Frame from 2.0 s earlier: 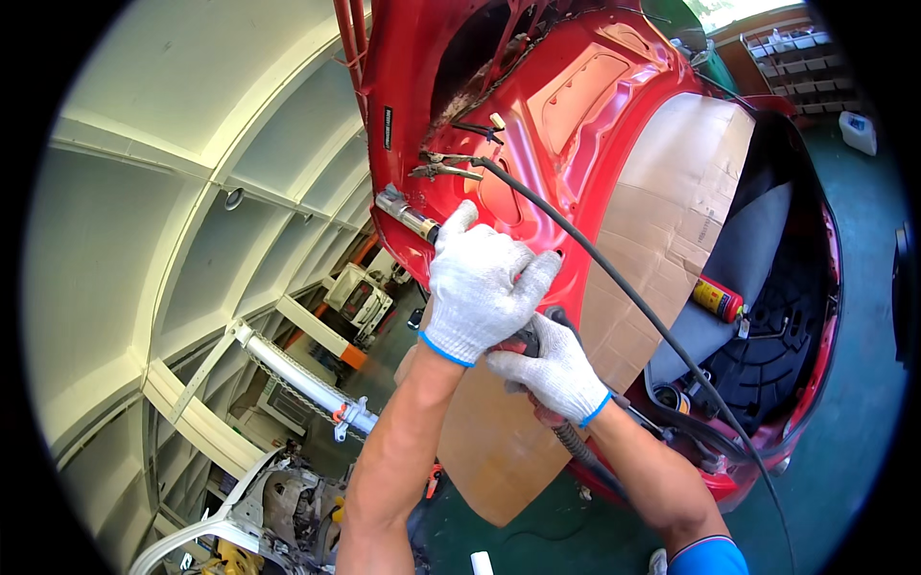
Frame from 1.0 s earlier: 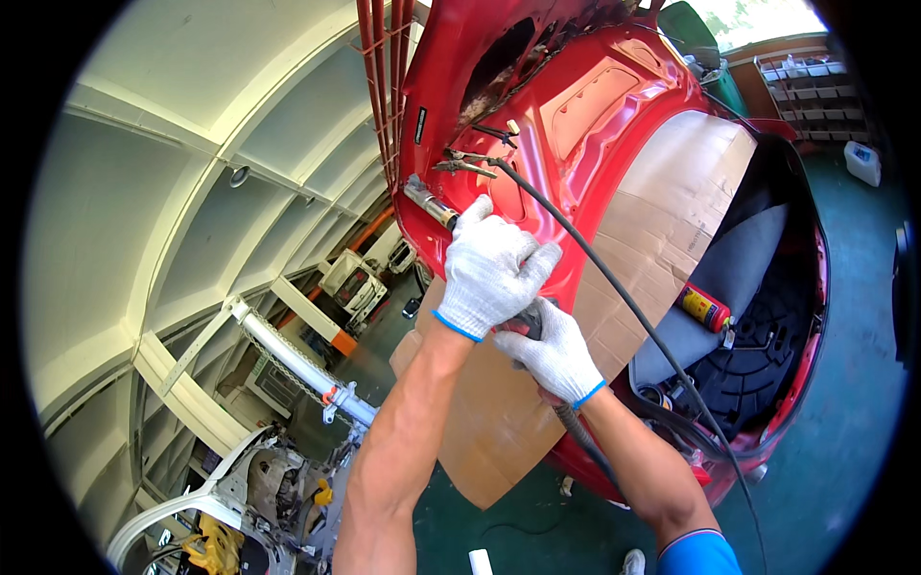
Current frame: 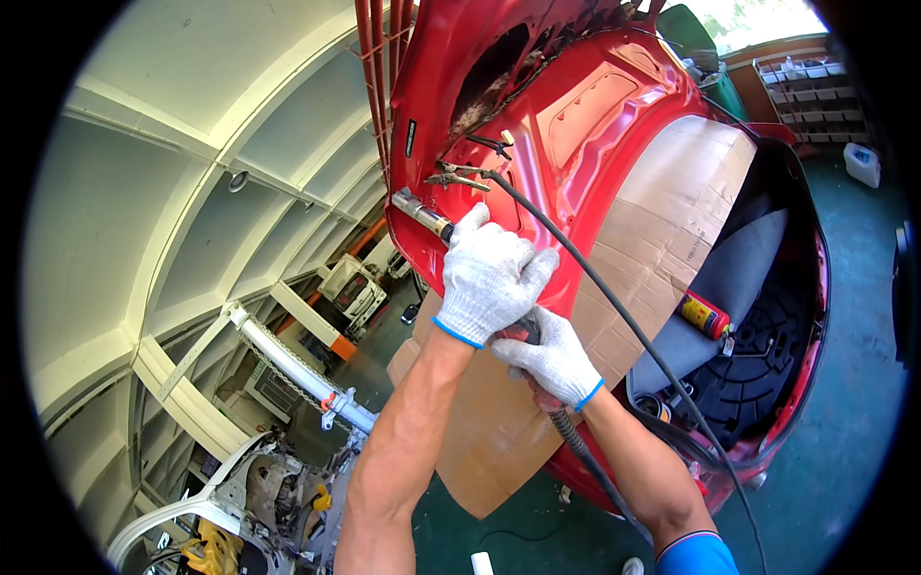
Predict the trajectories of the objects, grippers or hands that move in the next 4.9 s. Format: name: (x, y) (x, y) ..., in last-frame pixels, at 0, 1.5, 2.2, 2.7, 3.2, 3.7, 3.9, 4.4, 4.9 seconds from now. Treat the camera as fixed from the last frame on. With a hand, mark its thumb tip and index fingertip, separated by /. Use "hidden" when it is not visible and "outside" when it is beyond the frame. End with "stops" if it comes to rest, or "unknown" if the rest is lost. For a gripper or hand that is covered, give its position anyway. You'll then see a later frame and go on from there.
MIG welding torch: (448, 233) (443, 233) (476, 281) (513, 223) (616, 229) (665, 245) (675, 247) (658, 295) (642, 301)
left hand: (550, 255)/(526, 261) (547, 260)/(519, 269) (587, 341)/(576, 314) (631, 289)/(607, 278) (498, 214)/(482, 208) (482, 161)/(486, 164) (483, 158)/(490, 164) (472, 165)/(469, 162) (471, 168)/(471, 166)
right hand: (495, 347)/(501, 327) (487, 350)/(495, 322) (527, 394)/(536, 374) (566, 354)/(588, 315) (643, 347)/(654, 323) (676, 374)/(684, 335) (684, 381)/(693, 341) (671, 413)/(689, 365) (662, 405)/(679, 357)

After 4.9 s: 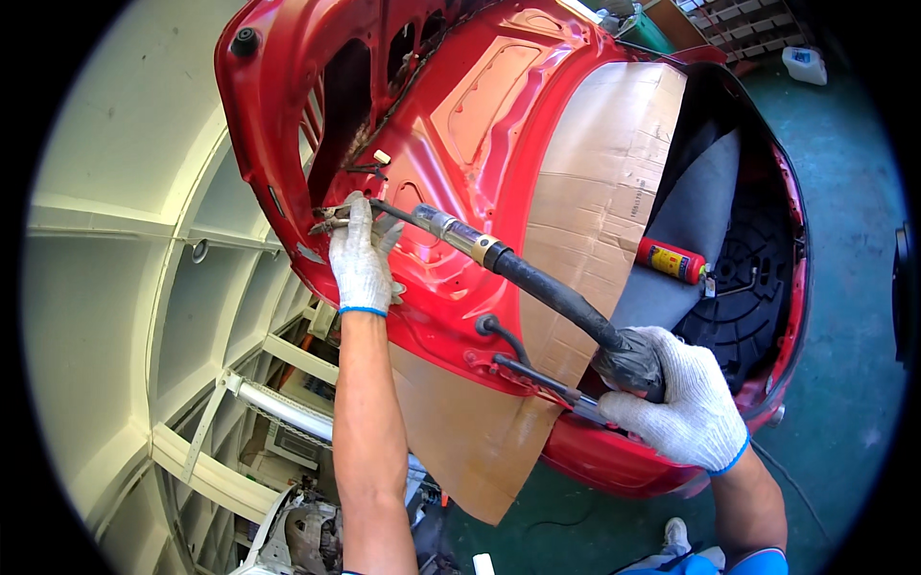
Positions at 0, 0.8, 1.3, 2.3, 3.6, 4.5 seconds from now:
MIG welding torch: (554, 295) (742, 261) (731, 252) (790, 298) (444, 307) (412, 285)
metal ground clamp with black cable: (337, 217) (339, 212) (369, 197) (428, 258) (399, 277) (397, 276)
left hand: (357, 201)/(362, 196) (347, 201)/(364, 189) (423, 232)/(421, 222) (436, 247)/(462, 254) (395, 270)/(408, 266) (396, 270)/(407, 268)
right hand: (603, 408)/(617, 346) (740, 410)/(752, 351) (740, 417)/(750, 348) (764, 472)/(789, 398) (504, 411)/(511, 378) (473, 376)/(487, 338)

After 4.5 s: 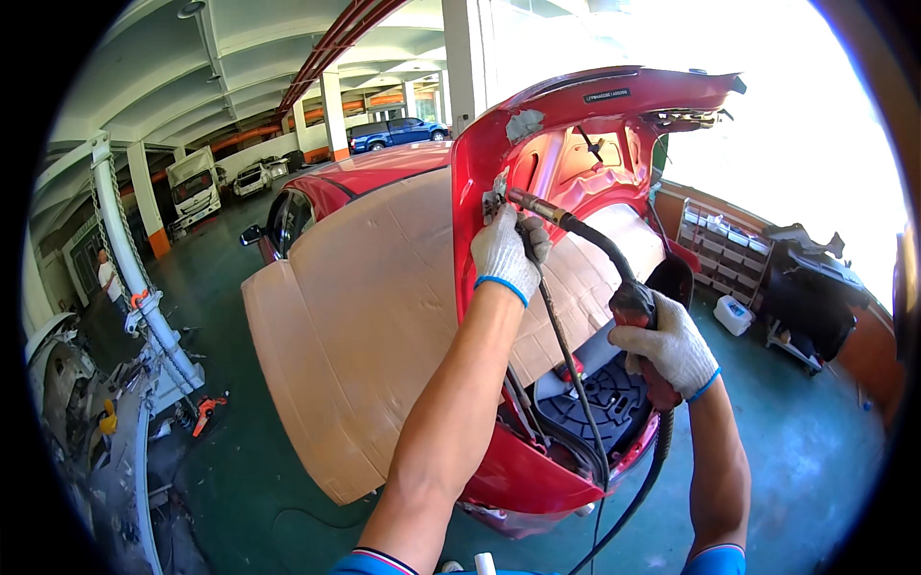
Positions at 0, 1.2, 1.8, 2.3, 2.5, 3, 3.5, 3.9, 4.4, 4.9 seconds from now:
MIG welding torch: (604, 246) (571, 235) (557, 229) (554, 231) (556, 231) (560, 231) (606, 265) (609, 282) (596, 257) (577, 249)
metal ground clamp with black cable: (497, 207) (518, 210) (535, 208) (535, 209) (533, 208) (543, 205) (512, 211) stops
left hand: (502, 202)/(522, 213) (521, 200)/(554, 210) (539, 200)/(574, 215) (543, 194)/(571, 210) (543, 193)/(569, 210) (550, 196)/(579, 208) (525, 199)/(537, 204) (522, 203)/(535, 209) (523, 202)/(531, 206) (513, 199)/(534, 202)
right hand: (616, 338)/(623, 319) (588, 346)/(618, 326) (568, 349)/(601, 324) (563, 349)/(597, 326) (563, 350)/(600, 327) (573, 347)/(608, 323) (586, 416)/(620, 386) (592, 408)/(623, 381) (592, 374)/(620, 350) (580, 360)/(608, 335)

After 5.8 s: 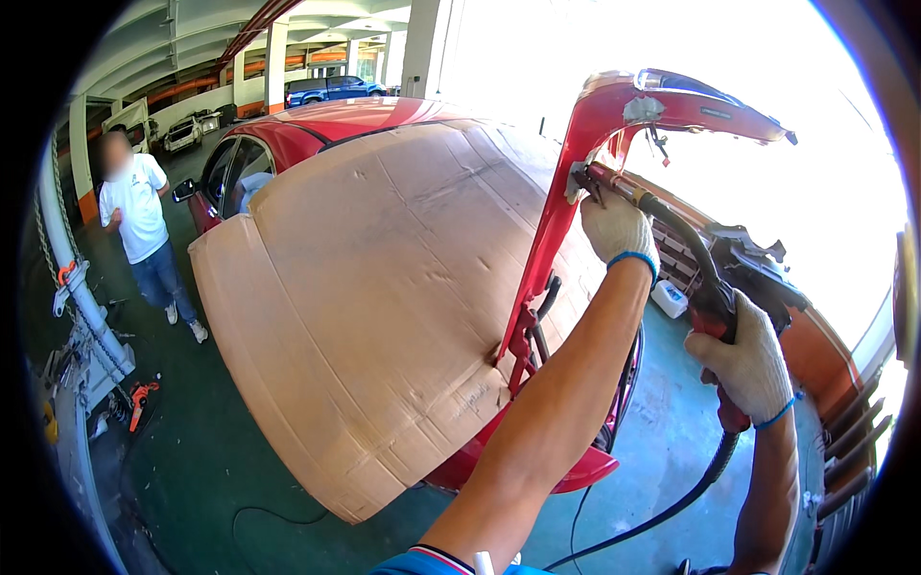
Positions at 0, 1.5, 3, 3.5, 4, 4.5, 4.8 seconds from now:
MIG welding torch: (686, 234) (703, 240) (725, 311) (725, 300) (730, 289) (732, 289) (718, 269)
metal ground clamp with black cable: (590, 185) (595, 185) (587, 203) (570, 176) stops
left hand: (598, 172)/(608, 181) (604, 175)/(610, 174) (589, 203)/(597, 213) (582, 175)/(574, 169) (577, 176)/(561, 166) (578, 172)/(571, 167) (583, 173)/(565, 159)
right hand: (696, 342)/(705, 320) (702, 351)/(714, 333) (713, 400)/(718, 374) (716, 394)/(720, 363) (720, 389)/(725, 360) (723, 386)/(728, 359) (714, 367)/(717, 344)

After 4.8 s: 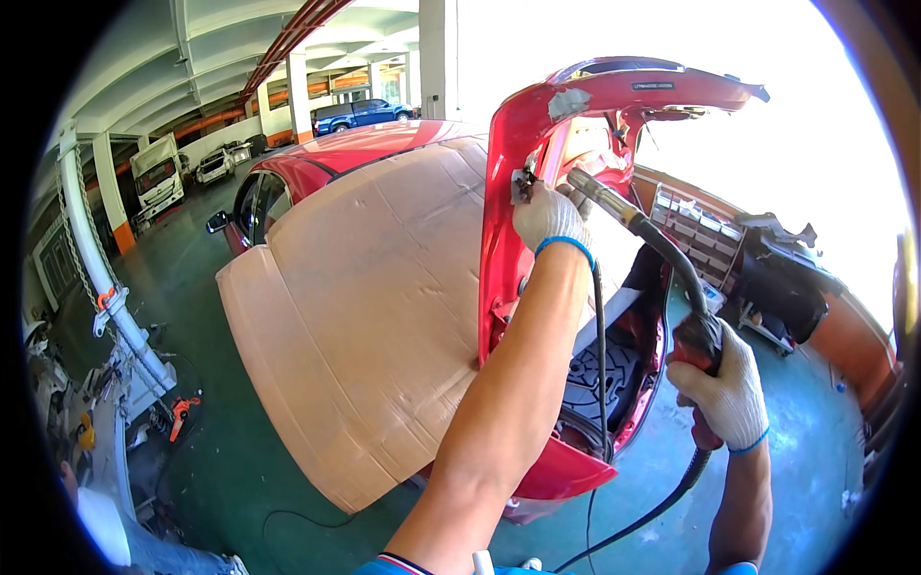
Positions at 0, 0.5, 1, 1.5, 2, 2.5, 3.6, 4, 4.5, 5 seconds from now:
MIG welding torch: (676, 259) (638, 233) (639, 221) (636, 213) (634, 211) (642, 214) (641, 220) (637, 217) stops
left hand: (540, 179)/(523, 168) (543, 177)/(539, 168) (541, 178)/(537, 167) (541, 176)/(542, 167) (536, 172)/(533, 164) (532, 171)/(546, 169) (543, 176)/(536, 168) (541, 177)/(531, 167) (540, 178)/(530, 167) (542, 179)/(539, 173)
right hand: (677, 369)/(684, 343) (648, 339)/(661, 316) (653, 333)/(664, 304) stops

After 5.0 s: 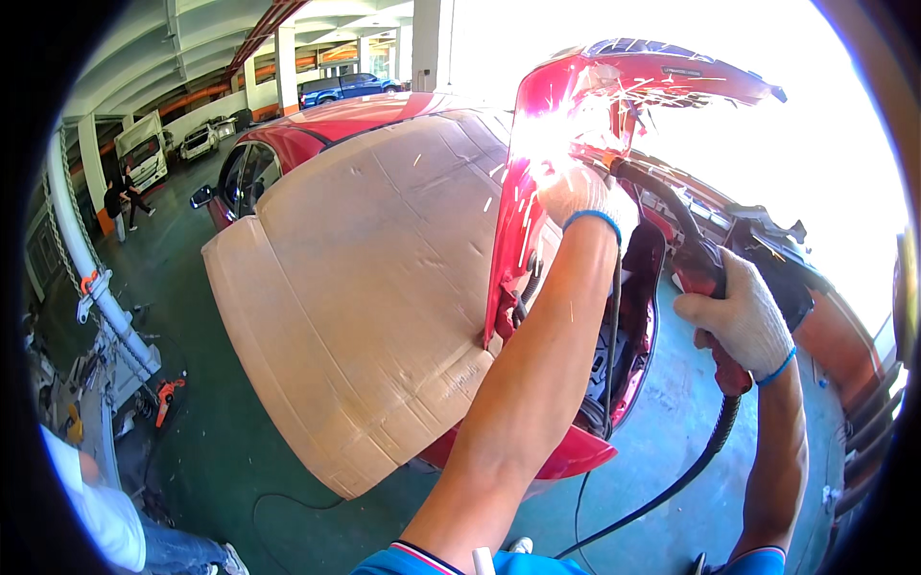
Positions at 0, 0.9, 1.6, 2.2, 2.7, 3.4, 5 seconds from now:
MIG welding torch: (665, 194) (722, 255) (730, 268) (725, 312) (699, 375) (634, 400) (435, 450)
left hand: (560, 151)/(555, 146) (555, 152)/(554, 144) (557, 145)/(569, 154) (519, 225)/(520, 227) (444, 476)/(448, 478) (479, 512)/(476, 514) (560, 507)/(551, 498)
right hand: (684, 304)/(693, 282) (720, 368)/(726, 334) (721, 374)/(729, 343) (714, 414)/(718, 378) (697, 449)/(697, 416) (662, 469)/(657, 426) (512, 533)/(483, 485)

